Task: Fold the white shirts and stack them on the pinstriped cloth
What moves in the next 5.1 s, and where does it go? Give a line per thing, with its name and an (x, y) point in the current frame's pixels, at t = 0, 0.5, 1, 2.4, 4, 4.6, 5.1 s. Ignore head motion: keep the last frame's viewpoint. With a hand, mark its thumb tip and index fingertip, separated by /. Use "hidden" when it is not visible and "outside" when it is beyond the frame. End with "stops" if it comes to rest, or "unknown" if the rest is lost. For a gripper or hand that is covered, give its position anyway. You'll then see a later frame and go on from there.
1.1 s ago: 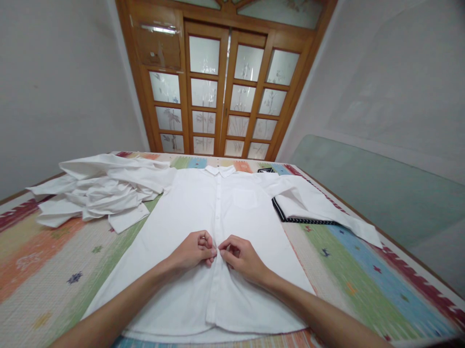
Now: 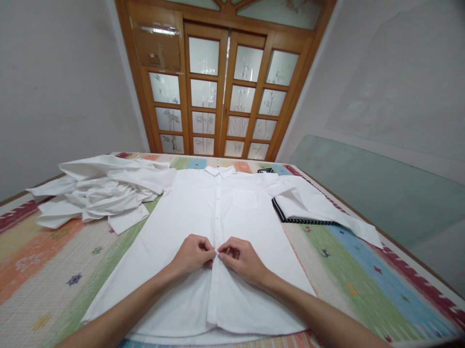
left hand: (216, 254)/(213, 260) (217, 255)/(215, 256) (217, 256)/(212, 252) (215, 259)/(211, 250) unknown
right hand: (220, 256)/(218, 255) (220, 256)/(217, 258) (220, 258)/(219, 258) (225, 262)/(222, 265) (299, 265)/(302, 266) (299, 266)/(301, 265) (245, 247)/(245, 235)

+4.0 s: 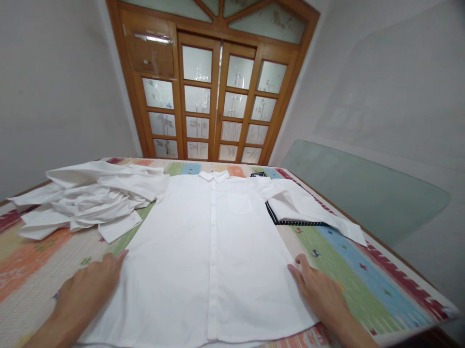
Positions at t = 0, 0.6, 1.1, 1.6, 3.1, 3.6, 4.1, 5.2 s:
right hand: (291, 265)/(294, 266) (292, 266)/(294, 266) (240, 250)/(239, 238) (204, 241)/(207, 214) (217, 184)/(221, 178) (222, 182)/(228, 178) stops

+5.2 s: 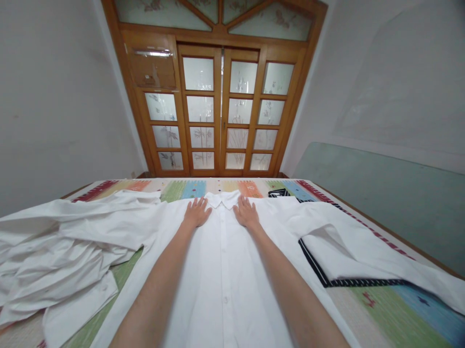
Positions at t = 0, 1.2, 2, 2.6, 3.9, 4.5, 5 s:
white button-up shirt: (224, 270) (224, 270) (224, 270) (224, 270) (224, 270) (235, 278) (237, 278)
left hand: (210, 209)/(207, 200) (210, 212)/(207, 203) (206, 239)/(200, 225) (195, 231)/(187, 219) unknown
right hand: (235, 206)/(240, 197) (229, 204)/(231, 197) (232, 209)/(239, 201) (241, 224)/(246, 213) (117, 235)/(111, 221) (85, 227)/(78, 218) (148, 195)/(147, 201)

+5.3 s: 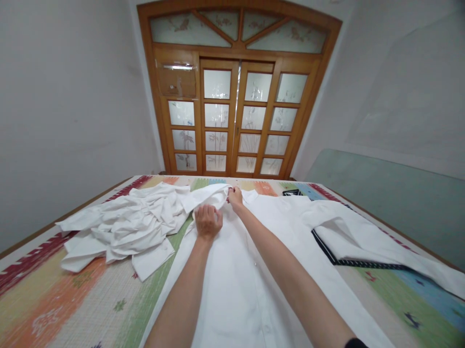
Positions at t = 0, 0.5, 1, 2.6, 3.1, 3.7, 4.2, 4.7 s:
left hand: (215, 210)/(214, 211) (214, 215)/(212, 215) (215, 216)/(211, 204) (222, 221)/(228, 213) (220, 216)/(223, 214) (226, 221)/(220, 210) (229, 218)/(220, 208) (234, 220)/(218, 206)
right hand: (230, 190)/(227, 191) (221, 202)/(218, 196) (215, 201)/(213, 204) unknown

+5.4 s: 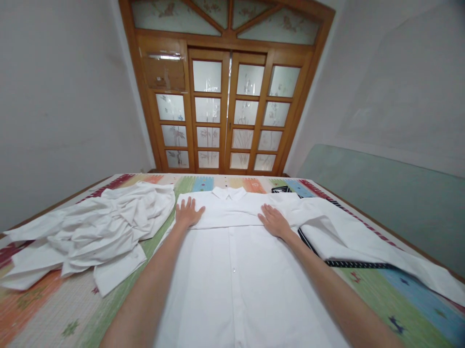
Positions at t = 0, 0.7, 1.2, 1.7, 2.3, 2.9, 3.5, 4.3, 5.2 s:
left hand: (204, 207)/(194, 200) (203, 211)/(199, 205) (204, 210)/(196, 202) (207, 212)/(200, 204) (189, 205)/(183, 203) (235, 231)/(231, 216) (231, 218)/(228, 209) (211, 210)/(207, 204) (227, 215)/(221, 206)
right hand: (259, 216)/(261, 208) (260, 216)/(261, 208) (258, 218)/(260, 208) (247, 222)/(246, 212) (247, 222)/(246, 212) (248, 222)/(242, 221) (249, 221)/(243, 213) (246, 222)/(240, 213) (251, 216)/(245, 213)

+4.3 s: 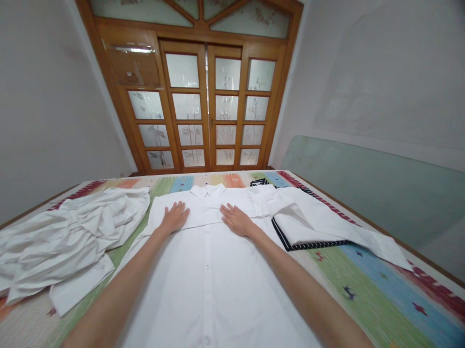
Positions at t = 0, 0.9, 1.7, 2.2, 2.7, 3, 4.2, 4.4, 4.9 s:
left hand: (188, 210)/(185, 204) (204, 213)/(200, 204) (186, 211)/(181, 204) (215, 211)/(216, 204) (201, 206)/(206, 200) (192, 203)/(187, 197) (205, 210)/(210, 206) (202, 210)/(204, 204) (192, 207)/(187, 201)
right hand: (223, 218)/(219, 210) (228, 212)/(223, 209) (223, 219)/(218, 211) (223, 219)/(216, 213) (224, 218)/(223, 208) (224, 218)/(218, 211) (214, 223)/(208, 213) (211, 216)/(208, 203) (208, 208)/(210, 201)

